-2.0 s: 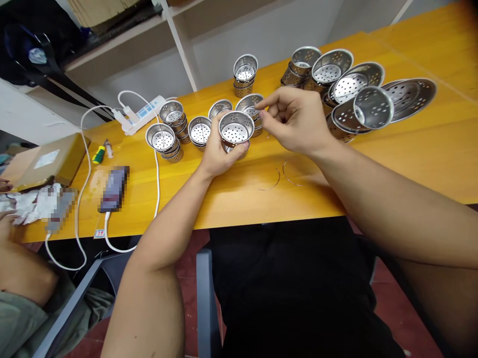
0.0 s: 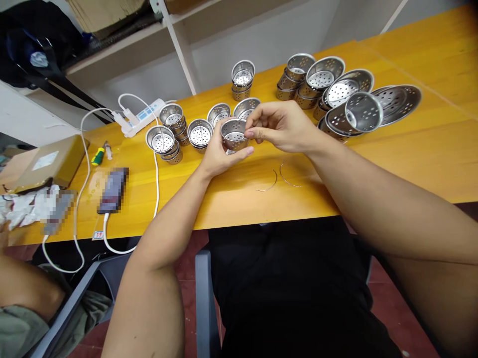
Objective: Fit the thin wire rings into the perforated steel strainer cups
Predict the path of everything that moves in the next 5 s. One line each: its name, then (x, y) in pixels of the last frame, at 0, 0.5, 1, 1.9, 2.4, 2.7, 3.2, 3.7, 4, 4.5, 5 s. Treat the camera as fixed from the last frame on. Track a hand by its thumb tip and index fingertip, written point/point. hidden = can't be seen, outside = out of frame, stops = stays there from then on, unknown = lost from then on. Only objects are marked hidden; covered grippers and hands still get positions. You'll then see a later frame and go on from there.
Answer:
perforated steel strainer cup: (235, 134) (233, 133) (233, 130) (246, 101) stops
thin curved wire ring: (284, 178) (284, 178) (284, 178) (284, 178) (284, 178) (284, 178) (284, 178) (278, 177) (279, 183) (264, 170) (244, 105)
left hand: (247, 149)/(236, 116) (248, 144)/(237, 115) (246, 143)/(230, 107) (246, 152)/(238, 119) (240, 162)/(239, 133) (242, 164)/(241, 131) (240, 163)/(246, 132) (243, 164)/(246, 135) (243, 164)/(247, 136) (246, 158)/(240, 132) (246, 151)/(230, 123)
right hand: (242, 141)/(246, 132) (238, 144)/(246, 135) (238, 143)/(239, 139) (244, 114)/(253, 108) (286, 94)/(275, 70) (275, 130)/(276, 114) (281, 147)/(272, 151) (291, 171)/(295, 176) (291, 174)/(290, 179) (283, 170)/(280, 168) (237, 113)/(246, 109)

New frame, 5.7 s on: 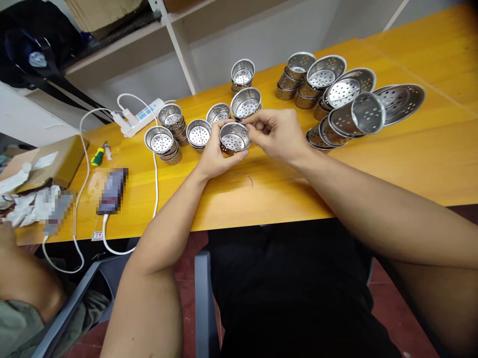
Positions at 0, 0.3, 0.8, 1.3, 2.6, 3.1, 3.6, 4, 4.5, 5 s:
thin curved wire ring: (240, 123) (242, 124) (240, 140) (247, 115) (241, 123) (241, 127) (241, 138) (239, 139) (238, 139) (239, 132)
left hand: (247, 152)/(234, 116) (253, 156)/(235, 121) (242, 163)/(233, 121) (240, 152)/(228, 113) (249, 159)/(234, 118) (253, 162)/(237, 122) (244, 158)/(238, 125) (249, 156)/(240, 123) (248, 154)/(239, 122) (244, 147)/(231, 121)
right hand: (240, 129)/(238, 131) (240, 129)/(237, 129) (240, 149)/(236, 138) (254, 120)/(251, 116) (237, 130)/(240, 130) (234, 131)/(237, 130) (245, 152)/(245, 140) (236, 150)/(247, 140) (234, 149)/(245, 142) (246, 140)/(238, 139)

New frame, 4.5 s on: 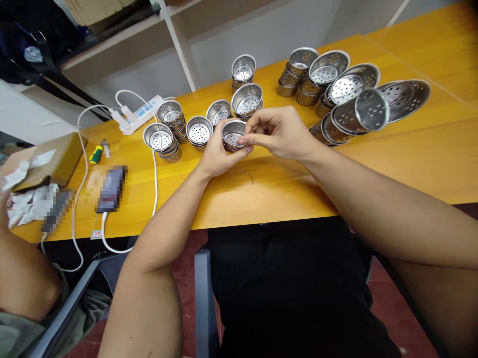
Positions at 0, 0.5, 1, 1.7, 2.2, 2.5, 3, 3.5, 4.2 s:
perforated steel strainer cup: (235, 135) (231, 133) (232, 134) (237, 142) (239, 142) (240, 141) (240, 143) (242, 142) (245, 141)
perforated steel strainer cup: (281, 128) (281, 128) (281, 128) (281, 128) (281, 128) (281, 128) (274, 132) (232, 126) (224, 132)
left hand: (249, 152)/(240, 119) (244, 144)/(231, 118) (244, 147)/(234, 114) (245, 157)/(236, 127) (239, 157)/(244, 129) (241, 152)/(248, 135) (248, 152)/(246, 140) (247, 147)/(232, 105) (245, 151)/(227, 114)
right hand: (235, 147)/(246, 139) (246, 137)/(239, 137) (245, 147)/(229, 143) (248, 152)/(247, 151) (246, 150)/(245, 150) (255, 132)/(258, 131) (269, 139)/(273, 130) (251, 145)/(256, 135) (265, 175)/(264, 179)

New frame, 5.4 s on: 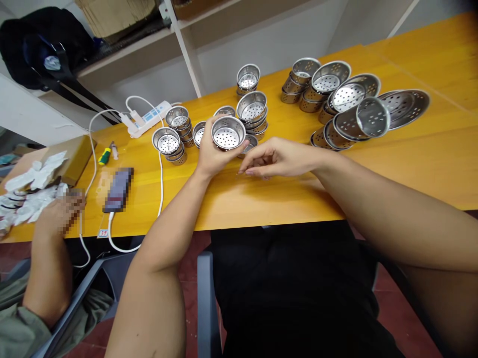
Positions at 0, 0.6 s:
thin curved wire ring: (243, 174) (251, 117)
left hand: (243, 151)/(221, 116) (244, 147)/(229, 110)
right hand: (246, 179)/(243, 177) (253, 121)/(255, 122)

